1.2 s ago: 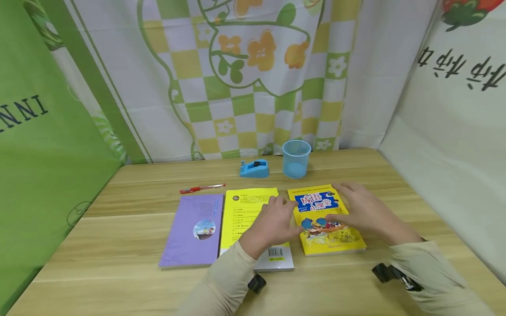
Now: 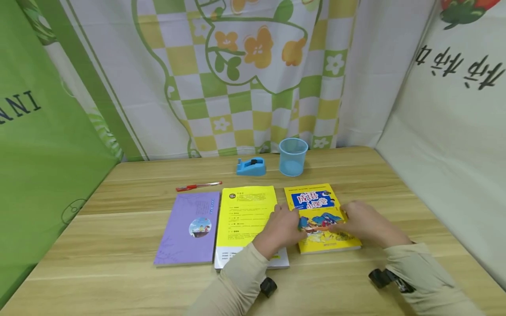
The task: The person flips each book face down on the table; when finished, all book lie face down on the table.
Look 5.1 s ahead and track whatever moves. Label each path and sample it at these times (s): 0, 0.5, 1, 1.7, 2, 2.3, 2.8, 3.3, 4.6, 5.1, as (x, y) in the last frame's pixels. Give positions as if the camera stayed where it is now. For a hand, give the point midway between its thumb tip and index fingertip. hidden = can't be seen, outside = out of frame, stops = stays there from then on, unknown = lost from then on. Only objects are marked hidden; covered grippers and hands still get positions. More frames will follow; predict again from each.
left hand: (304, 225) (304, 230) (308, 228) (310, 217) (307, 211) (302, 201) (301, 200) (310, 199) (315, 199) (316, 202)
right hand: (336, 225) (336, 220) (336, 222) (335, 222) (335, 222) (332, 219) (328, 219) (322, 217) (319, 205) (324, 192)

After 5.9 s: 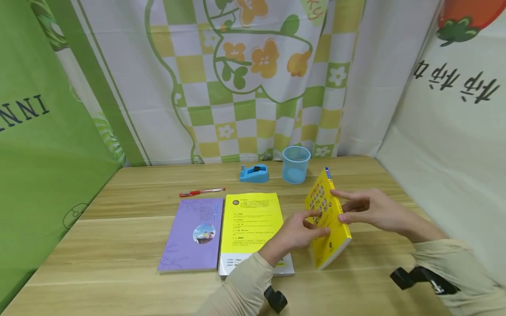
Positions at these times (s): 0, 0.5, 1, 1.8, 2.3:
yellow children's book with cartoon cover: (327, 219) (333, 220) (338, 224) (326, 226) (319, 227)
left hand: (327, 220) (330, 230) (329, 240) (313, 246) (306, 248)
right hand: (337, 203) (349, 206) (361, 218) (351, 226) (343, 227)

